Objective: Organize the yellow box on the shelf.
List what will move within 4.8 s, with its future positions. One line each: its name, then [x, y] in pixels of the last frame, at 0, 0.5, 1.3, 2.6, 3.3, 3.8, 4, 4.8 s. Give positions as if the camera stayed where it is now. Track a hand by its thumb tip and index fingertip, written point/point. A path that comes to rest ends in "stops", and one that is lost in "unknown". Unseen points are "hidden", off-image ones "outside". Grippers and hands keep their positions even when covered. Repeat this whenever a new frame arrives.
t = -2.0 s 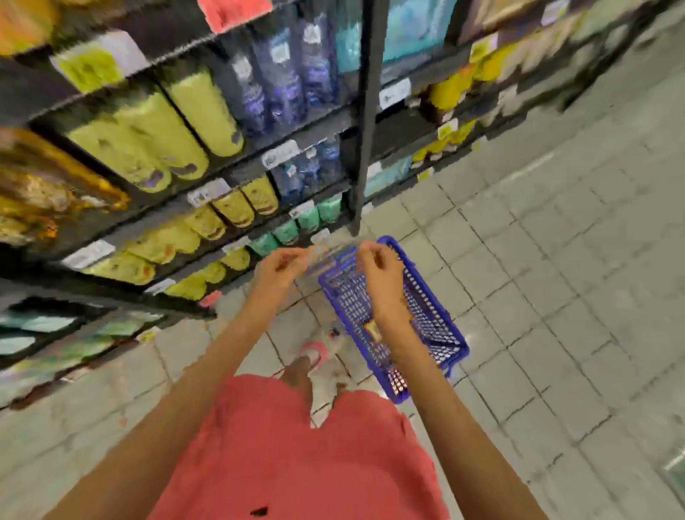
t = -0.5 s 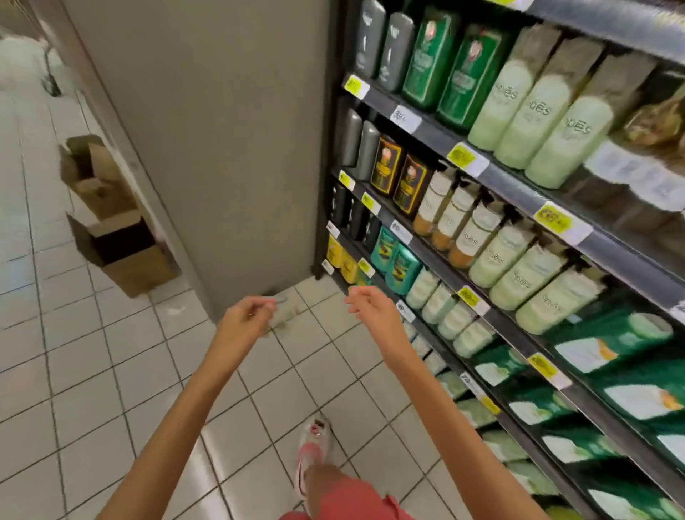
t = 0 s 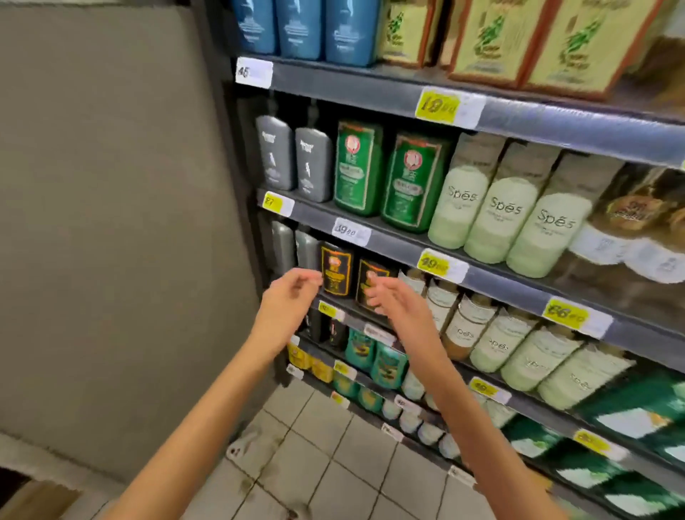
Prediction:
yellow Bawang box with red edges: [497, 41] [497, 41] outside [421, 175] [413, 207] [398, 227] [381, 256] [362, 289]
left hand: [318, 280]/[326, 278] [438, 57]/[452, 44] [495, 19]/[478, 26] [437, 225]/[422, 188] [414, 247]/[409, 199] [365, 221]/[394, 236] [369, 267]/[386, 268] [347, 276]/[366, 291]
right hand: [373, 286]/[366, 281] [486, 82]/[489, 77] [548, 41]/[550, 36] [469, 186]/[437, 182] [425, 209]/[429, 208] [411, 234]/[398, 233] [395, 271]/[390, 257] [377, 286]/[368, 297]

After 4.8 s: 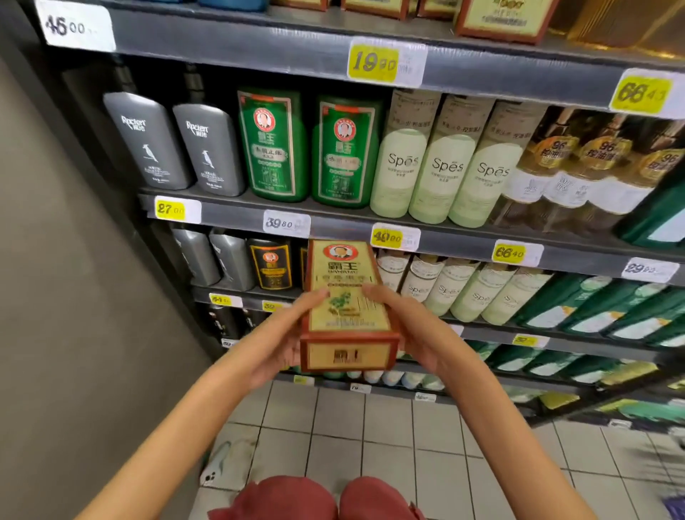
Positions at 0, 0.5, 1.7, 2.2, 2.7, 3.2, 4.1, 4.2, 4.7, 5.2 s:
yellow Bawang box with red edges: [347, 302] [352, 272] outside outside outside [433, 12] stops
yellow Bawang box with red edges: [505, 19] [505, 19] [505, 19] [505, 19] [505, 19] outside [487, 211] [487, 240] [490, 286] [488, 293]
left hand: [328, 296]/[348, 301] [338, 307]/[341, 291] outside outside outside outside [520, 192]/[519, 187] [520, 231]/[522, 225] [580, 349]/[520, 280] [550, 332]/[563, 315]
right hand: [357, 291]/[346, 304] [375, 289]/[355, 273] outside outside outside outside [566, 175]/[541, 178] [584, 220]/[543, 212] [547, 289]/[559, 280] [605, 295]/[547, 281]

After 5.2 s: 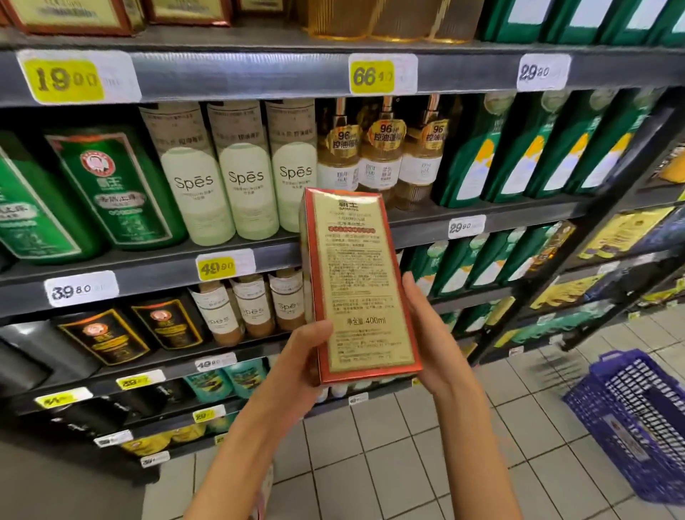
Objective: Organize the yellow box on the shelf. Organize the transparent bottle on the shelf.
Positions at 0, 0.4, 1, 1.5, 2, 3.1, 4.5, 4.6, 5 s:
yellow Bawang box with red edges: [359, 285] [343, 295] [316, 300] [301, 309] [313, 310] [311, 146] outside outside outside
left hand: [344, 331]/[364, 305] [318, 323]/[310, 289] [298, 333]/[328, 310] [288, 334]/[295, 317] [306, 360]/[299, 313] [255, 213]/[250, 168] outside outside outside
right hand: [399, 271]/[357, 271] [349, 288]/[349, 277] [331, 292]/[311, 292] [307, 326]/[307, 303] [315, 358]/[326, 297] [316, 204]/[309, 169] outside outside outside

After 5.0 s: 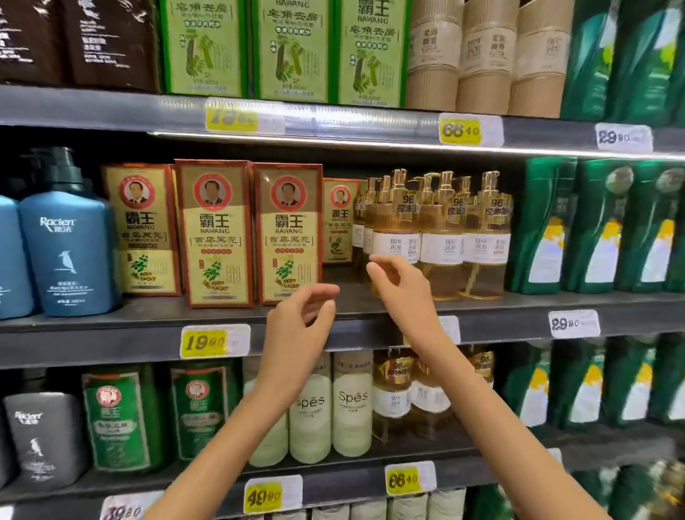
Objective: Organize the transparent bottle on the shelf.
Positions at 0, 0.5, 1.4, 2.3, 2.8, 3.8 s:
transparent amber pump bottle: [396, 240] [396, 244] [447, 263] outside outside outside
left hand: [330, 299]/[341, 285] [394, 261]/[355, 237] [473, 279]/[432, 268] outside outside outside
right hand: [368, 262]/[367, 255] [438, 272]/[433, 264] [493, 287]/[477, 272] outside/[492, 510] outside outside

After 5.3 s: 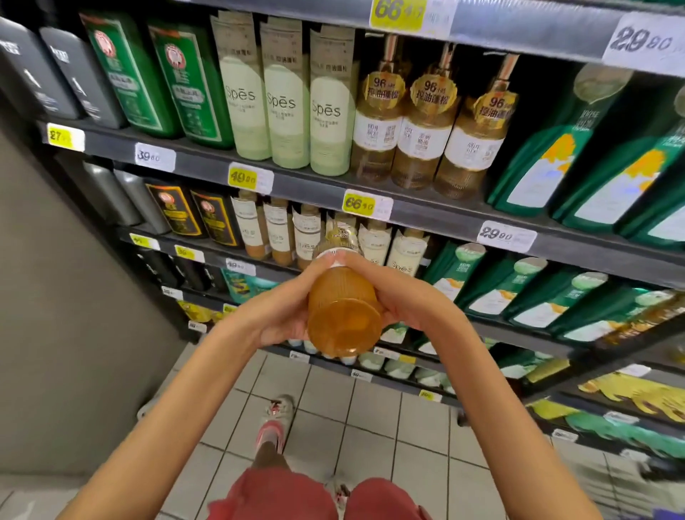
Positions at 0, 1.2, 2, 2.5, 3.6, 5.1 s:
transparent amber pump bottle: [344, 295] outside outside outside stops
left hand: [340, 256]/[357, 283] outside outside outside outside outside
right hand: [329, 251]/[333, 278] outside outside outside outside outside

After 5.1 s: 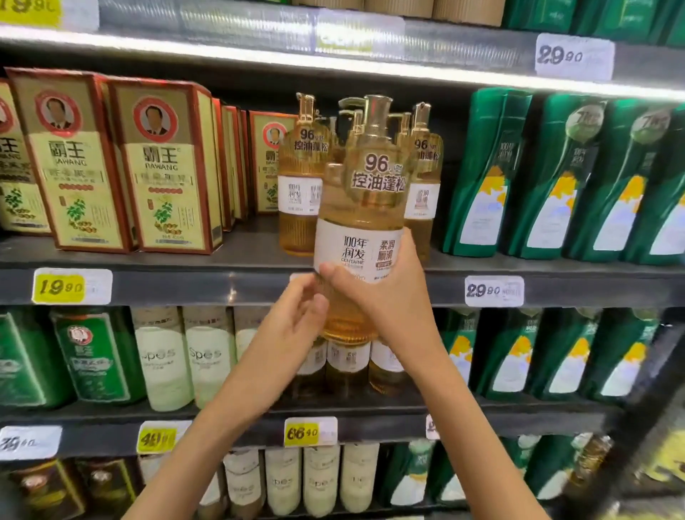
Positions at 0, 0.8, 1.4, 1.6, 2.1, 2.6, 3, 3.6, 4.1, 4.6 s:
transparent amber pump bottle: [362, 236] [381, 387] [366, 392] [362, 393] [344, 383] [319, 385] [322, 405] [325, 433] [309, 430] [372, 220]
left hand: [334, 293]/[343, 272] [380, 457]/[400, 418] [368, 454]/[382, 420] [349, 421]/[376, 426] [323, 401]/[365, 391] [313, 399]/[325, 371] [329, 443]/[320, 388] [344, 473]/[315, 410] [293, 441]/[330, 415] [371, 236]/[359, 229]
right hand: [314, 268]/[360, 223] [397, 404]/[358, 357] [379, 360]/[348, 347] [387, 377]/[341, 352] [360, 370]/[323, 352] [331, 400]/[319, 358] [321, 455]/[323, 383] [329, 504]/[316, 410] [323, 417]/[288, 417] [383, 228]/[360, 233]

